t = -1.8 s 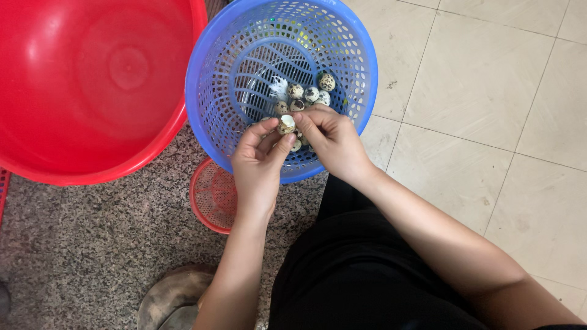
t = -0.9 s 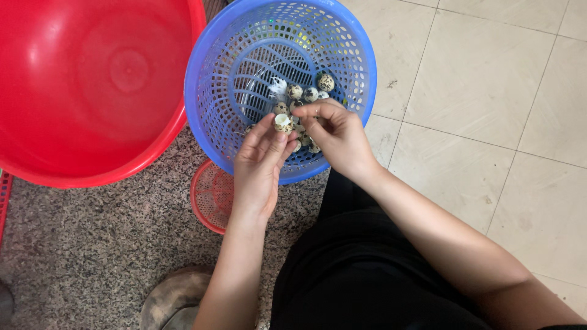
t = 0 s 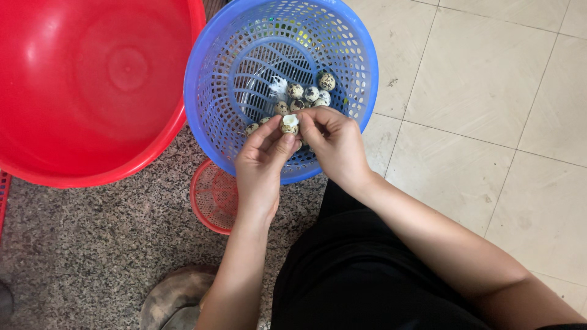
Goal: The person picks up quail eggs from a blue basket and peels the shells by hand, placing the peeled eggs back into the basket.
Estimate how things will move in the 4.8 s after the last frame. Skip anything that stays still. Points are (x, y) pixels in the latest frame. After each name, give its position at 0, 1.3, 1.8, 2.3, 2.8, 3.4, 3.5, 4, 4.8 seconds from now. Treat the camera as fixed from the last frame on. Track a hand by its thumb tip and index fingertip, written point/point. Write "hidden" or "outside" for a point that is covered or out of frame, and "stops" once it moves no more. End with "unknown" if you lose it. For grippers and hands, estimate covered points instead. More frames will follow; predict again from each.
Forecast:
quail egg: (290, 125) (283, 126) (285, 129) (287, 127) (285, 129) (278, 128) stops
left hand: (289, 137)/(282, 118) (288, 137)/(278, 123) (293, 139)/(280, 128) (290, 139)/(285, 124) (279, 137)/(285, 116) (275, 136)/(277, 115) (271, 135)/(276, 117) (286, 140)/(277, 124) (287, 142)/(277, 123)
right hand: (302, 117)/(295, 117) (300, 112)/(292, 110) (295, 121)/(291, 121) (298, 119)/(297, 121) (303, 114)/(301, 120) (308, 113)/(308, 119) (313, 109)/(312, 116) (306, 115)/(302, 106) (294, 133)/(286, 120)

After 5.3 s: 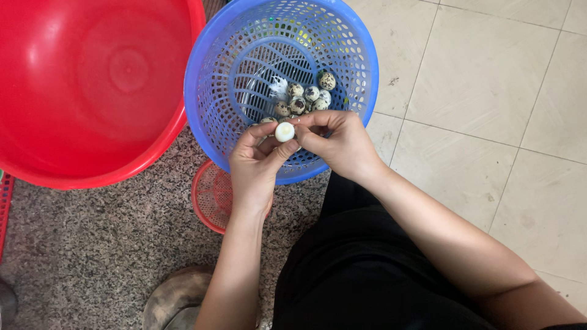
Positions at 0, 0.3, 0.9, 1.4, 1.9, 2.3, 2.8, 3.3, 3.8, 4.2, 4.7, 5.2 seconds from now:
quail egg: (284, 132) (285, 131) (282, 124) (273, 125) (267, 120) (266, 118) (276, 125) (286, 131) (286, 128) (281, 122) (271, 128) (268, 122)
left hand: (292, 144)/(278, 125) (293, 144)/(280, 124) (275, 132)/(281, 115) (276, 135)/(276, 116) (261, 132)/(270, 120) (264, 131)/(268, 113) (282, 139)/(275, 122) (290, 144)/(279, 128) (288, 141)/(284, 122) (272, 132)/(280, 117) (274, 133)/(276, 120) (258, 129)/(269, 119)
right hand: (297, 132)/(290, 125) (298, 128)/(293, 125) (302, 122)/(298, 120) (302, 126)/(298, 123) (312, 115)/(308, 117) (314, 103)/(306, 112) (290, 130)/(284, 116) (300, 129)/(289, 123) (303, 126)/(295, 125) (302, 125)/(295, 124) (302, 131)/(296, 130) (311, 120)/(303, 121)

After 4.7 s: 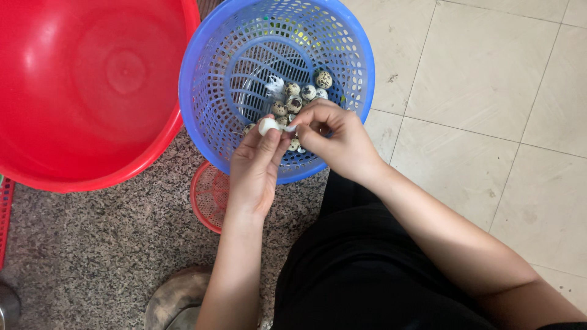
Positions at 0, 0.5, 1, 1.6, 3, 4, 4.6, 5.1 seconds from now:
quail egg: (269, 127) (265, 121) (262, 127) (253, 126) (254, 118) (280, 125) (285, 129) (281, 130)
left hand: (271, 132)/(273, 119) (256, 128)/(266, 118) (267, 132)/(268, 117) (245, 132)/(257, 115) (248, 123)/(256, 117) (290, 139)/(277, 109) (295, 140)/(284, 107) (282, 140)/(284, 110)
right hand: (300, 130)/(294, 128) (309, 119)/(301, 119) (304, 124)/(296, 124) (320, 107)/(313, 111) (348, 94)/(337, 95) (315, 115)/(312, 88) (301, 129)/(297, 121) (325, 112)/(326, 113)

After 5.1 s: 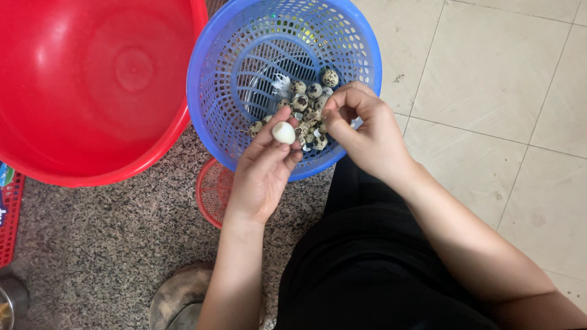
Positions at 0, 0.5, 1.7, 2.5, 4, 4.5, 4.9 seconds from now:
quail egg: (283, 133) (283, 129) (267, 145) (249, 196) hidden hidden hidden
quail egg: hidden hidden hidden hidden (274, 134) (266, 142) (264, 142)
left hand: (284, 143)/(286, 112) (295, 138)/(279, 110) (276, 153)/(263, 130) (244, 204)/(236, 196) (266, 132)/(271, 123) (258, 145)/(260, 137) (256, 146)/(258, 137)
right hand: (328, 115)/(329, 116) (315, 127)/(312, 115) (328, 127)/(312, 109) (294, 138)/(292, 126) (329, 113)/(291, 121) (324, 169)/(316, 134) (333, 160)/(337, 150)

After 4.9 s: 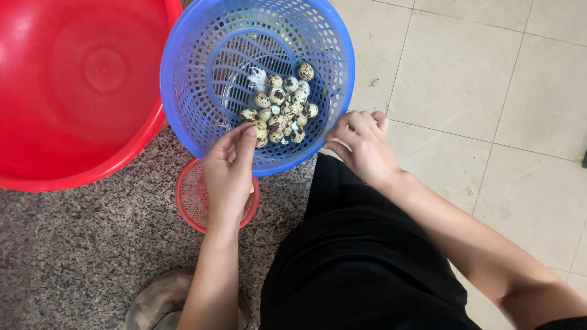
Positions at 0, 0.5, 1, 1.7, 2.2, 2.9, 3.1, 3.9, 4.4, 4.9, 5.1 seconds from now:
quail egg: (259, 130) (271, 137) (280, 139) (277, 142) (287, 143) (283, 131) (288, 128) (300, 162) (296, 150) (287, 136) (290, 135)
left hand: (251, 134)/(252, 126) (260, 134)/(269, 135) (269, 138)/(279, 134) (265, 139)/(271, 146) (277, 141)/(286, 142) (274, 133)/(278, 122) (279, 132)/(285, 123) (277, 165)/(278, 154) (277, 159)/(280, 146) (283, 145)/(282, 128) (291, 147)/(284, 122)
right hand: (325, 149)/(329, 139) (361, 142)/(354, 132) (364, 120)/(355, 99) (351, 119)/(336, 101) (376, 123)/(354, 104) (338, 116)/(331, 121) (336, 127)/(331, 118) (302, 171)/(305, 157) (297, 159)/(296, 142) (301, 140)/(290, 124) (303, 141)/(294, 125)

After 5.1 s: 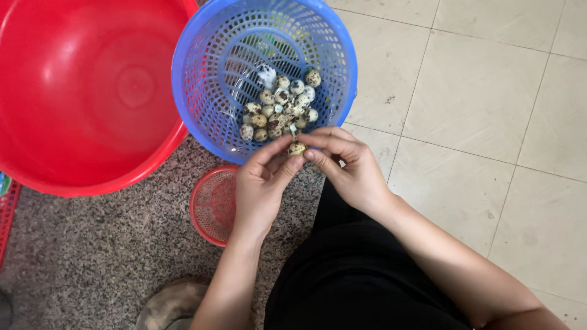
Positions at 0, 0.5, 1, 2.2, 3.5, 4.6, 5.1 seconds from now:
quail egg: (296, 149) (298, 142) (288, 131) (275, 133) stops
left hand: (297, 161)/(291, 137) (300, 151)/(295, 131) (290, 141)/(283, 118) (275, 140)/(268, 122) (273, 143)/(266, 124) stops
right hand: (308, 155)/(300, 141) (309, 141)/(303, 130) (303, 135)/(299, 123) (292, 128)/(287, 115) (295, 127)/(299, 125) (313, 128)/(290, 116) (293, 126)/(292, 122)

